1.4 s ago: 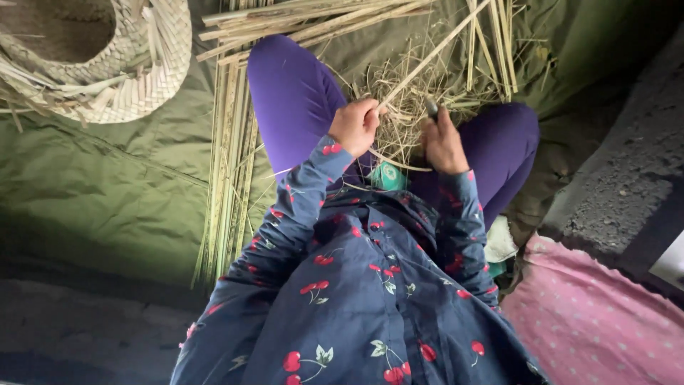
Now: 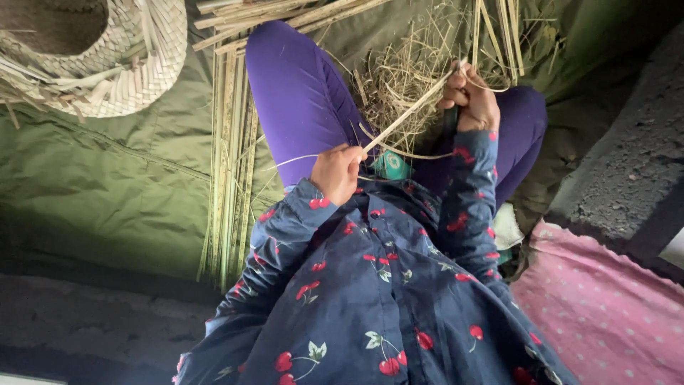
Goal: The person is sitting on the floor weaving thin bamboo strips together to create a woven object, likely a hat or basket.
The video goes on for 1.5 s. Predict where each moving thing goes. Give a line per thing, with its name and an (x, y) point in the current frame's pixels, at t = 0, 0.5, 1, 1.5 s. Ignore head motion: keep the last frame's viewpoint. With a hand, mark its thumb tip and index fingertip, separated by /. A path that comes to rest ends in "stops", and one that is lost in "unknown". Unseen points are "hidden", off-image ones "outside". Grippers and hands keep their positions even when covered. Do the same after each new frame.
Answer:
long thin bamboo strip: (411, 109) (443, 43) (451, 53) (421, 97)
small knife: (453, 102) (400, 98) (389, 103) (433, 92)
left hand: (350, 165)/(364, 158) (385, 101)/(384, 97) (383, 105)/(379, 114) (362, 140)/(360, 146)
right hand: (465, 68)/(461, 65) (408, 103)/(403, 85) (397, 106)/(393, 89) (438, 95)/(435, 82)

